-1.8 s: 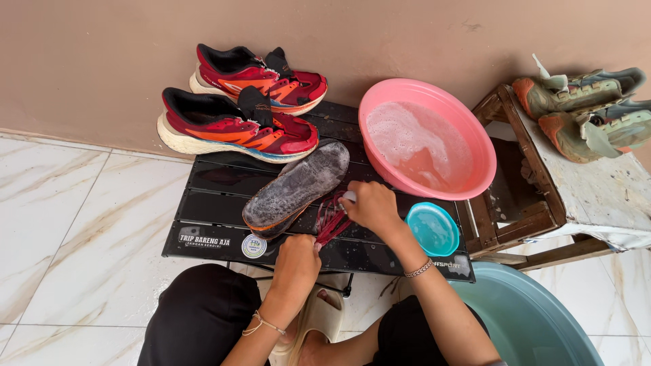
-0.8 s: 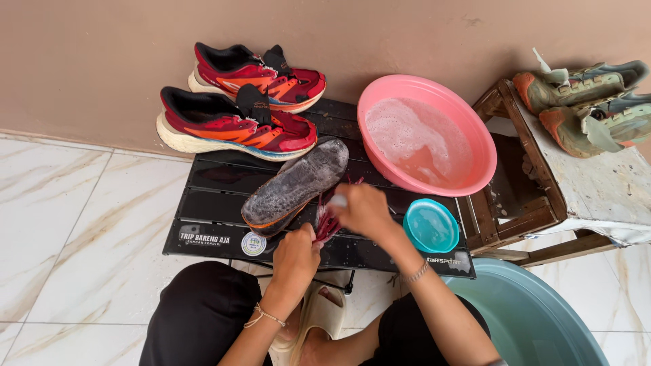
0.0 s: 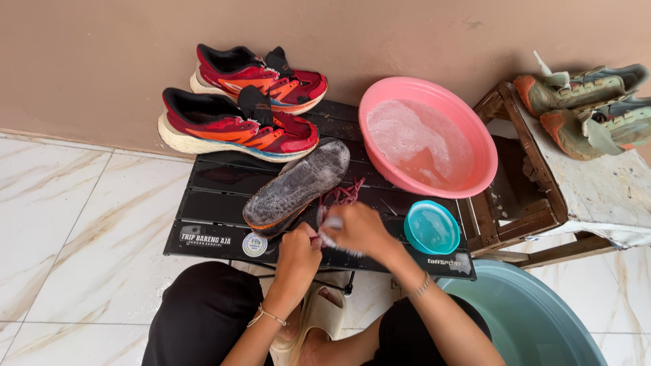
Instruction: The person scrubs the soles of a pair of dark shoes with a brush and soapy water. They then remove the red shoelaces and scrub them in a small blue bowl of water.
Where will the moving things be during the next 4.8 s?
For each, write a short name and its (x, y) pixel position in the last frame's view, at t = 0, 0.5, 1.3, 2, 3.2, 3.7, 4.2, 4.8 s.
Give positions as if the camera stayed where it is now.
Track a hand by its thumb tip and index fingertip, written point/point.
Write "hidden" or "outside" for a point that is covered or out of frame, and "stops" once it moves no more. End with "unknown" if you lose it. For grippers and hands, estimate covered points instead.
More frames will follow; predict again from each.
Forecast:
red shoelaces: (338, 203) (336, 204) (328, 215) (344, 216) (344, 226) (342, 219) (345, 215) (351, 215)
white scrub brush: (334, 232) (325, 224) (343, 198) (384, 201) (352, 192) (333, 232) (411, 160) (381, 184)
left hand: (315, 238)/(313, 239) (307, 237)/(307, 246) (326, 234)/(324, 242) (337, 248)/(330, 220) (310, 256)/(321, 254) (309, 255)/(316, 255) (340, 227)/(332, 211) (326, 240)/(322, 233)
right hand: (326, 233)/(330, 226) (319, 232)/(326, 224) (336, 203)/(341, 196) (374, 188)/(380, 186) (343, 194)/(355, 192) (317, 227)/(325, 229) (399, 158)/(404, 155) (365, 188)/(371, 180)

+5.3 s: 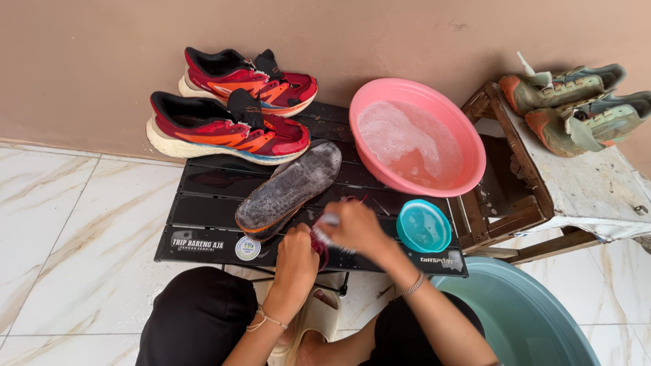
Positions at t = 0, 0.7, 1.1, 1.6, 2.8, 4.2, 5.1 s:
red shoelaces: (319, 242) (318, 228) (319, 230) (330, 214) (327, 217) (317, 236) (322, 236)
white scrub brush: (330, 229) (333, 209) (331, 212) (361, 201) (361, 200) (332, 227) (328, 222)
left hand: (307, 243)/(306, 238) (301, 244)/(304, 240) (296, 254)/(306, 245) (324, 252)/(307, 218) (305, 224)/(306, 224) (313, 239)/(311, 237) (302, 253)/(317, 240)
right hand: (320, 229)/(326, 223) (329, 211)/(333, 206) (325, 216)/(330, 215) (353, 191)/(362, 194) (353, 188)/(358, 189) (322, 221)/(326, 218) (315, 210)/(321, 215)

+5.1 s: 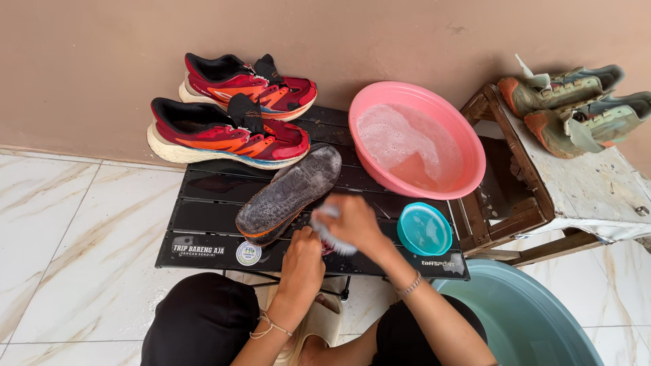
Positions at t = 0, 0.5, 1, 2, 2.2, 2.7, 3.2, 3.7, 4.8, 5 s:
red shoelaces: (323, 240) (329, 239) (323, 242) (333, 223) (334, 220) (322, 238) (326, 233) (318, 247) (344, 224) (342, 226)
white scrub brush: (330, 226) (339, 216) (334, 223) (362, 208) (362, 208) (332, 216) (338, 206) (331, 227) (410, 166) (410, 168)
left hand: (303, 257)/(318, 244) (302, 256)/(312, 254) (299, 257)/(309, 251) (322, 246)/(318, 231) (325, 228)/(321, 227) (312, 235)/(306, 228) (312, 240)/(307, 233) (310, 241)/(310, 237) (335, 239)/(337, 219) (335, 238)/(325, 231)
right hand: (316, 214)/(323, 219) (331, 205)/(336, 208) (326, 212)/(330, 210) (352, 194)/(358, 192) (353, 194)/(359, 192) (323, 217)/(329, 210) (331, 206)/(340, 199) (319, 220)/(328, 215) (407, 165)/(411, 161) (404, 166)/(409, 163)

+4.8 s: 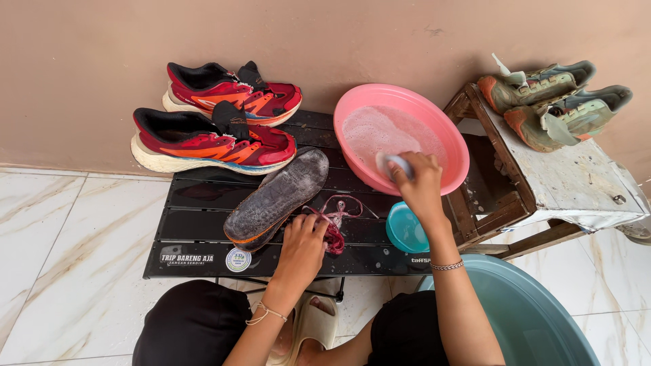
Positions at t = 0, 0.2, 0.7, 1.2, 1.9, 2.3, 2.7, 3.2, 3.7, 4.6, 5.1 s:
red shoelaces: (333, 226) (331, 228) (320, 234) (327, 228) (319, 236) (319, 233) (319, 233) (315, 239) (316, 239) (319, 233) (322, 222)
white scrub brush: (394, 166) (391, 169) (325, 209) (348, 206) (333, 226) (327, 210) (327, 209) (325, 229) (320, 224) (335, 224) (358, 213)
left hand: (324, 241)/(325, 221) (324, 241)/(314, 234) (318, 242)/(311, 239) (321, 247)/(308, 234) (312, 243)/(308, 241) (309, 245)/(305, 242) (311, 246)/(303, 242) (308, 251)/(300, 241) (305, 251)/(302, 245) (308, 254)/(302, 254) (319, 227)/(318, 214)
right hand: (391, 165)/(395, 161) (387, 166)/(392, 163) (317, 210)/(323, 205) (340, 194)/(346, 189) (320, 220)/(326, 218) (320, 213)/(333, 212) (323, 211)/(329, 207) (317, 221)/(322, 217) (313, 218)/(319, 212) (322, 211)/(333, 208) (351, 194)/(359, 195)

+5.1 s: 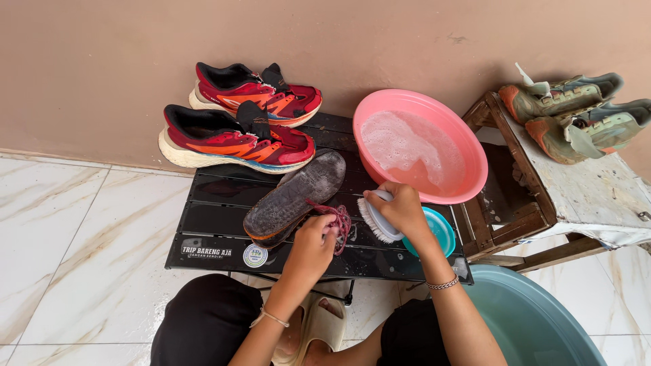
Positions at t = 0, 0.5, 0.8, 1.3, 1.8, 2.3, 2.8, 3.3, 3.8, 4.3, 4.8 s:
red shoelaces: (338, 223) (337, 240) (330, 243) (332, 237) (339, 230) (337, 229) (338, 235) (320, 227) (325, 216) (357, 223) (353, 236)
white scrub brush: (377, 215) (352, 230) (341, 234) (357, 226) (374, 200) (383, 215) stops
small blue bowl: (432, 233) (432, 233) (432, 233) (432, 233) (432, 233) (427, 227) (406, 237) (362, 243) (354, 238) stops
left hand: (335, 227)/(334, 215) (330, 245)/(329, 241) (318, 242)/(317, 238) (318, 246)/(316, 242) (331, 247)/(319, 214) (339, 230)/(329, 236) (326, 204)/(323, 213) (313, 198)/(306, 196) (314, 192)/(316, 192) (352, 238)/(344, 234) (328, 228)/(326, 226)
right hand: (367, 196)/(374, 198) (335, 221)/(342, 216) (328, 224)/(332, 222) (341, 211)/(348, 208) (357, 199)/(367, 194) (399, 243)/(414, 234) (392, 250)/(400, 250) (347, 272)/(345, 263) (339, 250)/(345, 209) (366, 228)/(358, 216) (352, 233)/(344, 226)

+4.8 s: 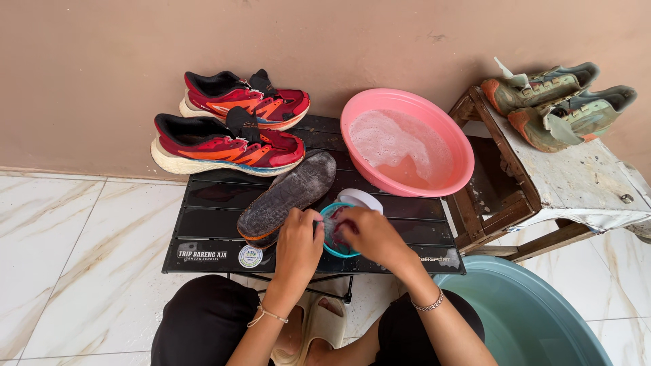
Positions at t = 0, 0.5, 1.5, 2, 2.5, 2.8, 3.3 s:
red shoelaces: (344, 232) (332, 211) (330, 204) (324, 202) (297, 188) (297, 191) (283, 195)
left hand: (319, 225)/(317, 223) (334, 210)/(330, 201) (321, 213)/(327, 188) (331, 203)/(332, 205) (287, 196)/(290, 188) (287, 180)/(284, 189) (280, 209)/(276, 193)
right hand: (343, 229)/(335, 222) (339, 208)/(337, 192) (335, 210)/(328, 198) (331, 213)/(329, 192) (359, 206)/(356, 193) (364, 214)/(356, 197) (377, 220)/(364, 198)

